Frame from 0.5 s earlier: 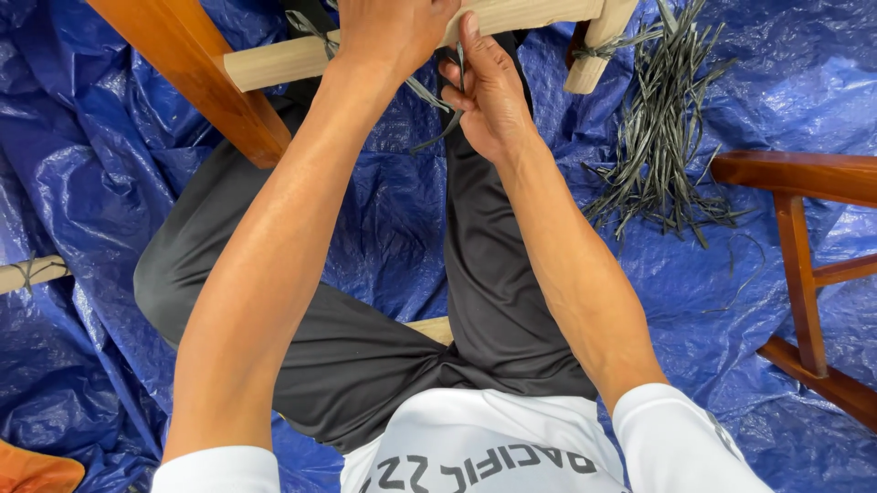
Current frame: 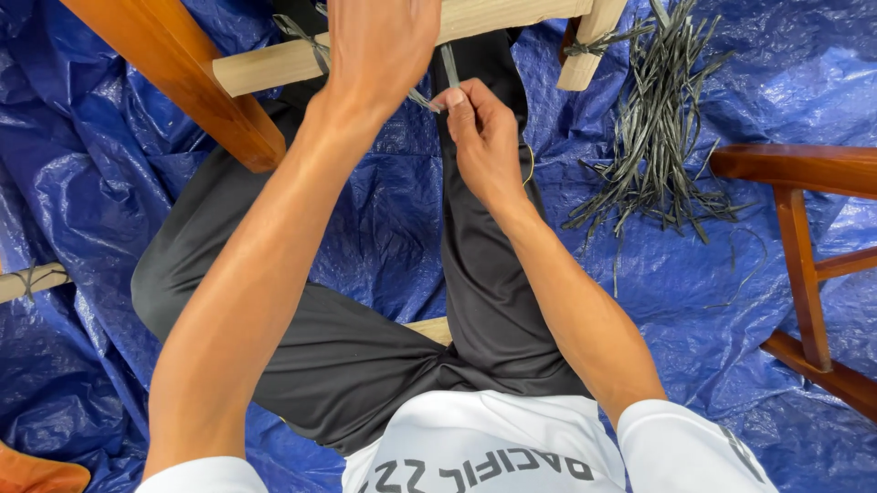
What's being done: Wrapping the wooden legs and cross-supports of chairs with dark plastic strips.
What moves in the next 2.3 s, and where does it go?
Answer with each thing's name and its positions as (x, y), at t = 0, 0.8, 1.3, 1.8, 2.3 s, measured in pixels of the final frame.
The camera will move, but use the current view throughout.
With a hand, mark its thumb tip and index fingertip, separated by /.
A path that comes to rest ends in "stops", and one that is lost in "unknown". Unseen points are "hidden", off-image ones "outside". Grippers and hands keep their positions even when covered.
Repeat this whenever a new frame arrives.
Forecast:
dark plastic strip: (448, 66) (430, 18) (469, 24) (463, 6) outside
left hand: outside/(411, 15) (439, 41)/(425, 46) (463, 47)/(446, 20) (468, 23)/outside (467, 19)/outside
right hand: (454, 87)/(438, 108) (462, 15)/(460, 31) outside (449, 20)/outside (448, 23)/(434, 14)

